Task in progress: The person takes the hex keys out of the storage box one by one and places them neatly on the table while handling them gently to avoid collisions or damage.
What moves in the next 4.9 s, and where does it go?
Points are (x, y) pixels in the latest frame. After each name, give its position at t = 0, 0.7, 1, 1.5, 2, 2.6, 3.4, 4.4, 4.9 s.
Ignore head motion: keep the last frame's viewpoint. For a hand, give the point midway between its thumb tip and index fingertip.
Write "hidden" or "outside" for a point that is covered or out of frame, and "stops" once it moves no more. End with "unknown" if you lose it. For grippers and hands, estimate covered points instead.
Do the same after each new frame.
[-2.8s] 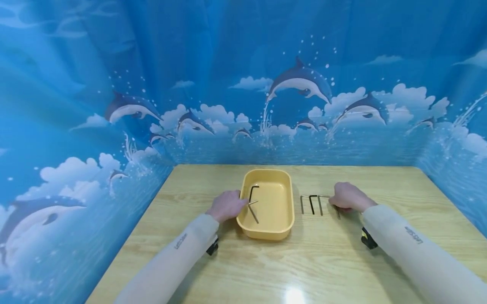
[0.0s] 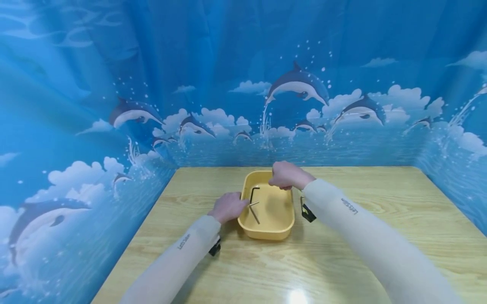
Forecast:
silver hex key: (253, 213) (253, 213) (253, 213) (261, 212) (265, 201) (276, 193) (321, 200) (349, 211) (348, 210)
right hand: (275, 184) (258, 203) (257, 209) (259, 207) (260, 196) (275, 187) (321, 197) (347, 205) (347, 203)

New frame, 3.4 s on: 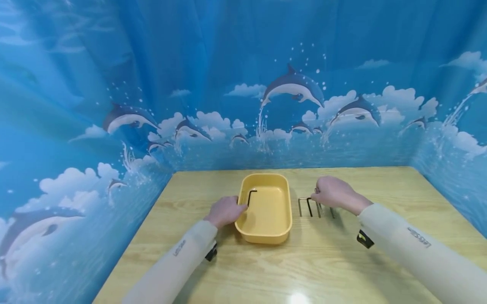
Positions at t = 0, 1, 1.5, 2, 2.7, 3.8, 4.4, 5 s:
silver hex key: (318, 202) (346, 213) (346, 211) (346, 210) (344, 208) hidden (343, 205) (343, 205)
right hand: (318, 199) (344, 206) (344, 205) (345, 205) (343, 202) (274, 181) (255, 185) (251, 194)

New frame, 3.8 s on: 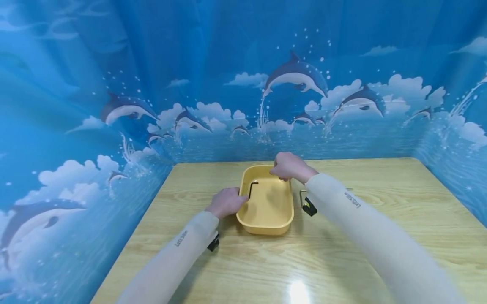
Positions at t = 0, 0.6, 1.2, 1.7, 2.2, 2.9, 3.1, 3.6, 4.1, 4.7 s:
black hex key: (251, 188) (251, 188) (250, 193) (257, 193) (260, 191) (268, 187) (275, 186) (307, 190) (336, 191) (359, 198)
right hand: (276, 174) (256, 177) (253, 187) (251, 188) (255, 183) (265, 182) (274, 181) (305, 184) (336, 184) (357, 192)

